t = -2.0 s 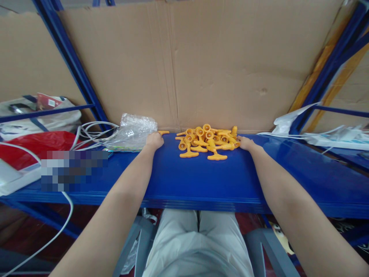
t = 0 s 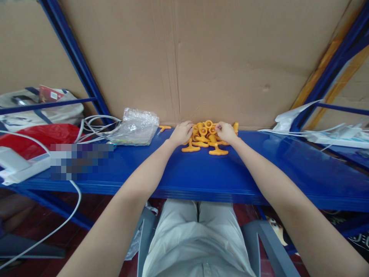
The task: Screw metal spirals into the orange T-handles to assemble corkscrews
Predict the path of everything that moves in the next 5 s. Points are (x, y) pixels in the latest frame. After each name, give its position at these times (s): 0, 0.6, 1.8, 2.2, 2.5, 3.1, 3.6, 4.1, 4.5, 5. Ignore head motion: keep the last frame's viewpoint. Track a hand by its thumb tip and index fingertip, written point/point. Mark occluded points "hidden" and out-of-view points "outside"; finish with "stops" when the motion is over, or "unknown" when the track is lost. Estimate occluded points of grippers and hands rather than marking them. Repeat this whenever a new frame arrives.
orange T-handle corkscrew: (205, 132) (207, 126) (198, 117) (201, 127) (200, 126) (197, 125) (196, 123) (196, 124) (196, 128) (197, 129)
orange corkscrew sleeve: (214, 129) (217, 118) (218, 115) (213, 121) (211, 122) (208, 125) (207, 123) (207, 122) (206, 124) (208, 128)
left hand: (191, 128)/(195, 127) (192, 129)/(195, 122) (197, 120)/(196, 107) (200, 127)/(200, 127) (198, 128)/(202, 126) (197, 127)/(201, 126) (197, 125)/(200, 124) (196, 126)/(198, 126) (197, 128)/(199, 129) (198, 132)/(198, 135)
right hand: (217, 128)/(214, 129) (220, 115)/(222, 117) (215, 111)/(219, 114) (210, 114)/(216, 118) (209, 114)/(214, 118) (204, 126)/(208, 123) (204, 119)/(210, 126) (204, 123)/(210, 124) (205, 127)/(207, 123) (207, 129)/(208, 127)

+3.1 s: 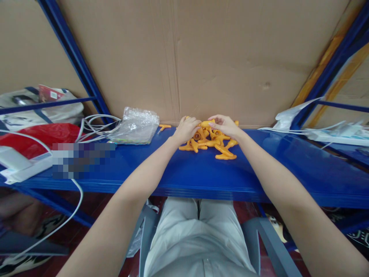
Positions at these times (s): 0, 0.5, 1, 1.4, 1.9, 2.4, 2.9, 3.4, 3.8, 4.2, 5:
orange T-handle corkscrew: (197, 123) (196, 122) (196, 123) (196, 126) (197, 128) (197, 128) (198, 128) (198, 128) (195, 128) (190, 121) (188, 117)
orange corkscrew sleeve: (208, 124) (207, 122) (207, 121) (206, 122) (208, 127) (208, 126) (209, 124) (210, 123) (214, 121) (238, 120) (246, 131)
left hand: (197, 126)/(201, 125) (197, 124)/(200, 122) (196, 124)/(198, 124) (197, 127)/(199, 128) (198, 131)/(198, 133) (200, 129)/(200, 132) (204, 130)/(201, 134) (204, 129)/(201, 132) (204, 129)/(203, 131) (195, 120)/(193, 123) (191, 119)/(190, 121)
right hand: (204, 124)/(208, 121) (204, 118)/(210, 124) (204, 122)/(210, 122) (205, 125)/(207, 121) (207, 128)/(208, 126) (205, 125)/(208, 124) (210, 127)/(210, 122) (212, 127)/(211, 120) (215, 125)/(216, 117) (236, 124)/(240, 121) (244, 137)/(241, 130)

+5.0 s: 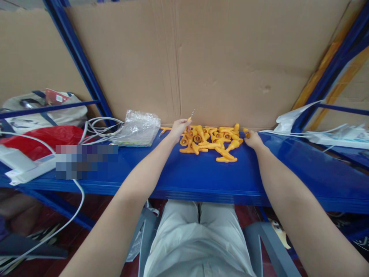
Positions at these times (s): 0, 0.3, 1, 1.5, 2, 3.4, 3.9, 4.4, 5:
orange T-handle corkscrew: (189, 120) (189, 120) (184, 121) (179, 121) (179, 121) (180, 122) (180, 122) (180, 122) (171, 121)
left hand: (192, 122)/(191, 123) (191, 122)/(191, 123) (187, 121)/(186, 124) (182, 121)/(181, 124) (183, 121)/(181, 124) (183, 122)/(182, 124) (182, 123)/(183, 125) (180, 125)/(181, 125) (171, 126)/(173, 122)

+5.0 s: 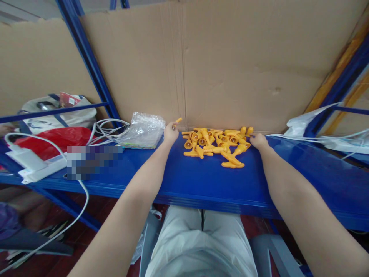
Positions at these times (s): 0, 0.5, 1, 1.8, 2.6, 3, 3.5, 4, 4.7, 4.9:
orange T-handle corkscrew: (176, 123) (174, 132) (174, 132) stops
orange T-handle corkscrew: hidden hidden hidden hidden (223, 133) (223, 133) (223, 133) (226, 129) (211, 128) (201, 129)
orange corkscrew sleeve: (231, 132) (231, 132) (231, 132) (231, 132) (231, 132) (231, 132) (232, 132) (236, 131) (222, 119) (210, 122)
left hand: (176, 128)/(178, 125) (176, 138)/(177, 133) (174, 139)/(176, 138) (175, 138)/(173, 136) (183, 132)/(188, 131) (199, 137)/(203, 138) (198, 138)/(203, 138) (198, 137)/(203, 138) (198, 130)/(203, 118) (200, 131)/(203, 123)
right hand: (250, 139)/(248, 134) (250, 139)/(247, 135) (250, 140)/(247, 136) (250, 140)/(246, 137) (252, 134)/(248, 133) (240, 132)/(241, 136) (235, 134)/(238, 139) (232, 127)/(233, 132) (216, 113)/(221, 113) (205, 117)/(210, 116)

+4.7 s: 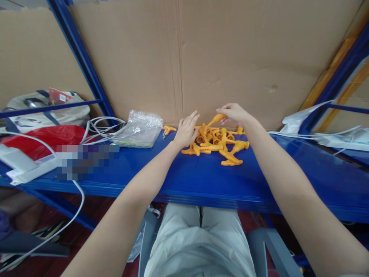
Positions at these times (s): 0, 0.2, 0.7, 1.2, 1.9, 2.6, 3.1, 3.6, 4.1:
orange T-handle corkscrew: (209, 125) (198, 127) (194, 124) (193, 124) (203, 130) (189, 127) (183, 126) (188, 130) (193, 127)
orange corkscrew sleeve: (220, 117) (207, 120) (205, 123) (203, 123) (213, 125) (198, 117) (191, 117) (197, 124) (203, 118)
left hand: (196, 128)/(200, 115) (198, 128)/(201, 121) (196, 128)/(198, 129) (194, 127)/(195, 128) (210, 128)/(209, 131) (196, 115)/(197, 124) (184, 116)/(190, 118) (191, 125)/(196, 127) (196, 118)/(206, 118)
right hand: (213, 110)/(218, 111) (203, 115)/(208, 113) (200, 127)/(205, 128) (202, 125)/(200, 124) (217, 121)/(210, 125) (200, 116)/(192, 115) (194, 113)/(187, 113) (199, 123)/(195, 124) (201, 118)/(199, 116)

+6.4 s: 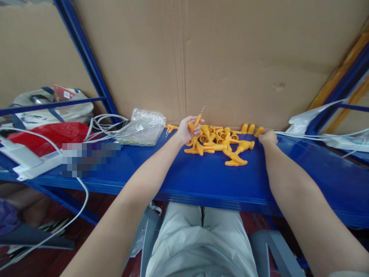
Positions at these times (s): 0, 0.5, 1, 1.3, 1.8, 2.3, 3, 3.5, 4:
orange T-handle corkscrew: (194, 125) (192, 120) (176, 115) (179, 121) (178, 126) stops
orange corkscrew with sleeve: hidden hidden hidden hidden (229, 134) (229, 134) (231, 133) (223, 117) (218, 127)
left hand: (198, 116)/(203, 120) (196, 114)/(197, 115) (174, 119)/(179, 117) (176, 126)/(179, 126) (174, 132)/(178, 129) (176, 132)/(180, 131) (190, 117)/(196, 116) (212, 125)/(218, 116) (210, 130)/(213, 129)
right hand: (257, 135)/(259, 132) (257, 136)/(254, 134) (256, 137)/(254, 134) (257, 136)/(253, 134) (256, 136)/(252, 135) (251, 130)/(249, 133) (230, 131)/(233, 132) (223, 117)/(225, 114) (221, 117)/(222, 127)

